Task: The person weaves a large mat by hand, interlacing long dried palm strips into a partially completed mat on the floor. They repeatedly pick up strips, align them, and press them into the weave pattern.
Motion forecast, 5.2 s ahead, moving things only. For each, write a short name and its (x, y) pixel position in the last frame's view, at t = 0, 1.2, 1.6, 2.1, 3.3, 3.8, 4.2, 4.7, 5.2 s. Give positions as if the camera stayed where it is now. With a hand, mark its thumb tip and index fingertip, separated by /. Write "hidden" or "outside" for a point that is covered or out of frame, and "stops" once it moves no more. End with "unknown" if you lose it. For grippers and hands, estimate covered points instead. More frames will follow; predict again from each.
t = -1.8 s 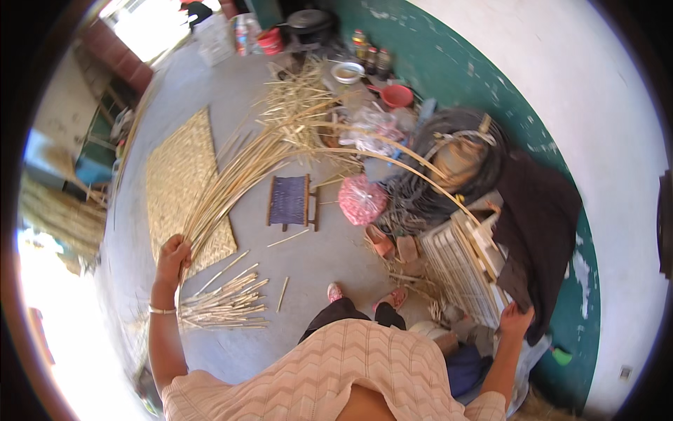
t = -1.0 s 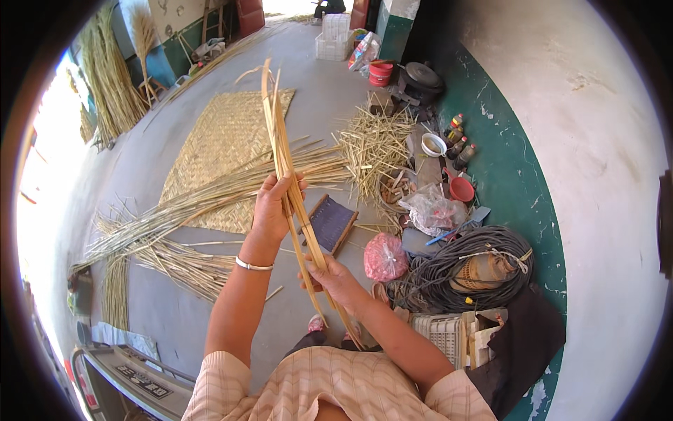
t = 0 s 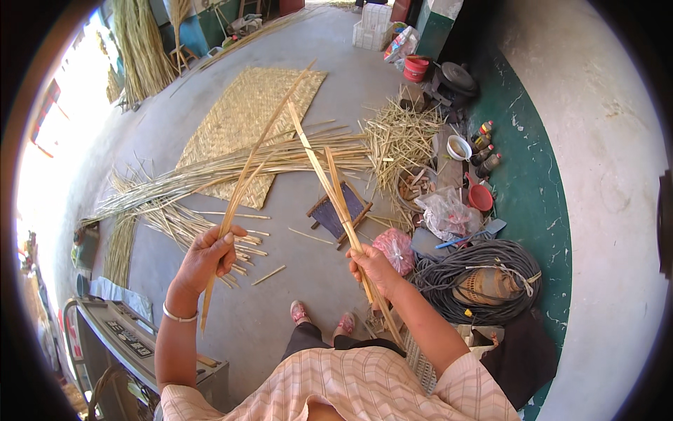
wide pale palm strip: (331, 195) (356, 224) (397, 198) (296, 176) (267, 172) (298, 183) (309, 194) (305, 126) (257, 98)
golden brown palm strip: (336, 184) (362, 230) (389, 194) (284, 155) (263, 134) (289, 154) (307, 182) (302, 96) (252, 76)
narrow tan palm strip: (244, 179) (152, 211) (132, 200) (138, 150) (310, 200) (213, 247) (164, 281) (188, 292) (189, 291)
left hand: (231, 233)/(243, 235) (73, 225)/(79, 205) (52, 206)/(59, 182) (77, 137)/(88, 127) (230, 263)/(249, 272) (178, 277)/(186, 276) (149, 289)/(153, 286) (176, 304)/(172, 310) (227, 289)/(229, 293)
right hand: (352, 251)/(348, 257) (404, 269)/(408, 271) (396, 224)/(396, 228) (282, 209)/(285, 193) (255, 123)/(256, 120) (286, 168)/(287, 165) (302, 154)/(302, 154) (297, 103)/(299, 104) (248, 82)/(253, 83)

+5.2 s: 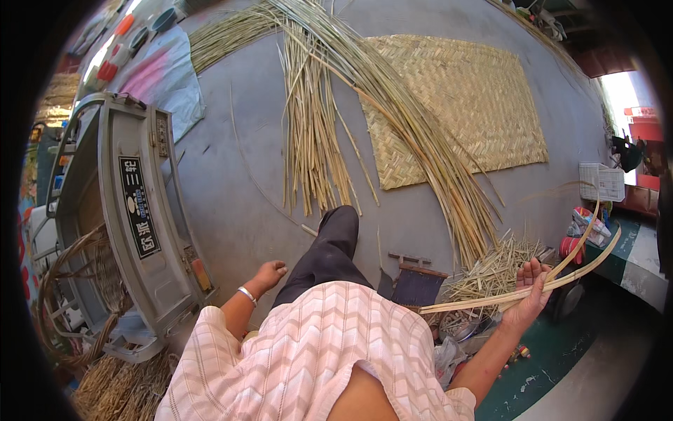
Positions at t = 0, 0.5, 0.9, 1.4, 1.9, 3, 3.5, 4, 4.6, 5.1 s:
wide pale palm strip: (520, 295) (577, 129) (496, 53) (448, 39) outside (461, 12) outside outside (470, 4) (488, 16)
golden brown palm strip: (552, 274) (581, 116) (510, 65) (456, 59) (501, 16) (443, 44) (424, 18) (423, 16) (391, 42) (361, 21)
left hand: (284, 269)/(282, 265) (333, 177)/(331, 177) (461, 79)/(471, 109) (441, 66)/(455, 88) (459, 33)/(473, 49) (423, 87)/(428, 96) (411, 47)/(412, 53) (379, 29)/(375, 34) (297, 5)/(297, 5) outside
right hand: (545, 274)/(543, 266) (559, 139)/(555, 136) (514, 51)/(505, 50) (460, 56)/(454, 56) (489, 21)/(483, 22) (441, 58)/(433, 60) (432, 39)/(427, 43) (445, 62)/(444, 50) (470, 124)/(466, 123) (496, 147)/(494, 148)

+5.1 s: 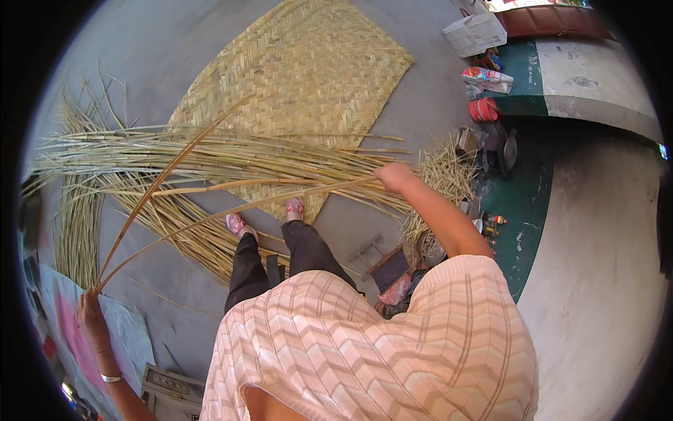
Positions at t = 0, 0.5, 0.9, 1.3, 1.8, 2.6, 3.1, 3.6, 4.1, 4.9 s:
wide pale palm strip: (331, 187) (386, 181) (376, 107) (348, 86) (283, 80) (262, 102) (226, 95) (235, 111) stops
golden brown palm strip: (163, 177) (81, 88) (79, 104) (153, 166) (141, 90) (203, 123) (180, 117) (178, 105) (186, 106) (191, 108)
bundle of long palm strips: (242, 158) (242, 158) (242, 158) (242, 158) (242, 158) (242, 158) (242, 158) (238, 163) (231, 150) (235, 175)
left hand: (91, 297)/(89, 291) (45, 239)/(40, 224) (97, 208)/(103, 201) (206, 243)/(212, 240) (183, 161)/(190, 149) (225, 185)/(229, 184) (208, 161)/(211, 160) (192, 134)/(194, 131) (195, 126)/(198, 124) (197, 126)/(201, 124)
right hand: (384, 181)/(381, 180) (389, 194)/(393, 192) (363, 197)/(363, 200) (336, 185)/(335, 187) (295, 180)/(296, 183) (265, 184)/(270, 189) (243, 132)/(245, 131) (239, 183)/(236, 176) (242, 159)/(242, 155) (245, 182)/(246, 181)

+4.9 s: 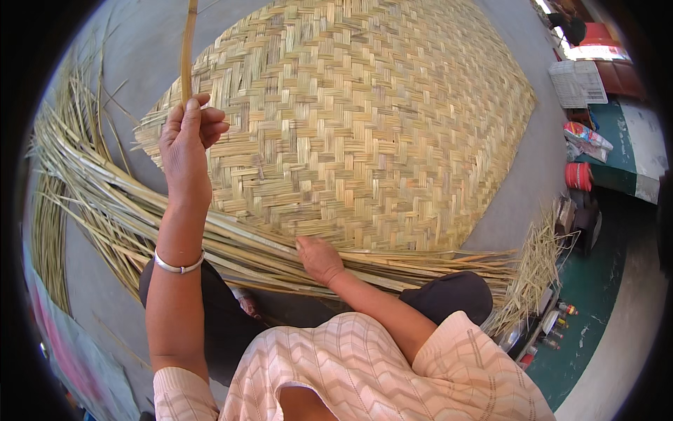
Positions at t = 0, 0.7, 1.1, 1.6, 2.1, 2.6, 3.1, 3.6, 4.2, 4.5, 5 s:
wide pale palm strip: (324, 95) (328, 77) (319, 82) (323, 76) (315, 69) (302, 63) (313, 82) (294, 86) (302, 84) (303, 82) (335, 96)
golden brown palm strip: (187, 44) (165, 57) (140, 71) (144, 73) (149, 74) (150, 69) (135, 100) (135, 97) (195, 95) (271, 125) (287, 112)
bundle of long palm strips: (284, 261) (284, 245) stops
left hand: (191, 102)/(207, 97) (172, 112)/(189, 104) (147, 143)/(164, 128) unknown
right hand: (299, 248)/(300, 242) (295, 136)/(302, 142) (301, 136)/(303, 136) (293, 132)/(292, 132) (291, 138)/(291, 139) (286, 135)/(290, 135) (294, 133)/(296, 133) (284, 141)/(287, 141) (287, 126)/(290, 128) (285, 135)/(287, 136) (303, 137)/(302, 141)

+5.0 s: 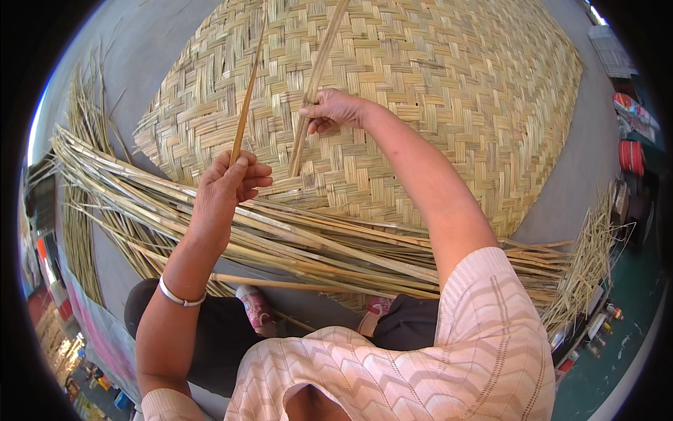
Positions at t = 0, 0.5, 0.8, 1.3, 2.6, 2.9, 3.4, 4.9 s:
wide pale palm strip: (323, 55) (286, 57) (276, 61) (277, 57) (278, 48) (277, 57) stops
golden brown palm strip: (250, 84) (232, 87) (218, 81) (192, 70) (198, 87) (202, 50) (237, 63) (334, 38)
left hand: (243, 156)/(254, 161) (230, 158)/(243, 161) (213, 159)/(228, 159) (194, 157)/(212, 154) (197, 163)/(213, 164) (203, 152)/(223, 148) (261, 179)/(266, 187) (275, 195)/(276, 190)
right hand: (299, 111)/(302, 115) (283, 115)/(287, 115) (279, 122)/(285, 123) (278, 123)/(283, 122) (275, 97)/(286, 97) (205, 117)/(209, 122) (245, 149)/(248, 153) (311, 117)/(312, 118)

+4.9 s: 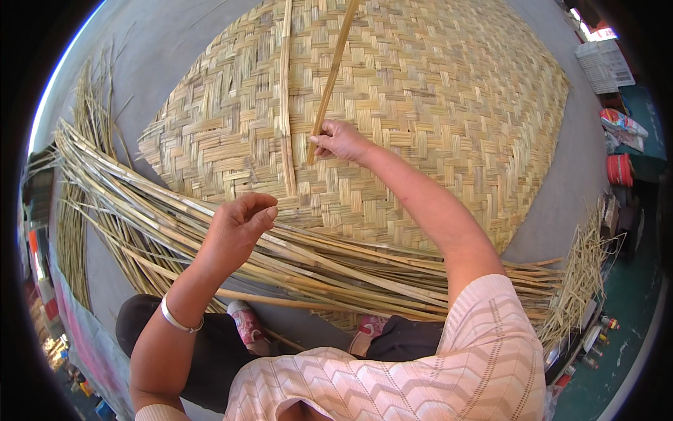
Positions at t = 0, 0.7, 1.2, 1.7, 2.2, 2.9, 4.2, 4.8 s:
golden brown palm strip: (336, 65) (296, 76) (306, 78) (311, 78) (324, 91) stops
thin greenish palm strip: hidden hidden hidden hidden hidden (239, 232) (290, 222) (359, 231)
left hand: (275, 209)/(275, 205) (271, 209)/(272, 205) (272, 212)/(272, 207) (294, 254)/(292, 243) (316, 281)/(308, 271) (324, 325)/(322, 316) (318, 236)/(324, 237) (244, 180)/(256, 174)
right hand: (310, 140)/(310, 141) (303, 148)/(309, 149) (303, 132)/(308, 134) (310, 147)/(316, 150) (311, 174)/(318, 164) (253, 256)/(263, 248) (223, 210)/(234, 202) (428, 292)/(424, 282)

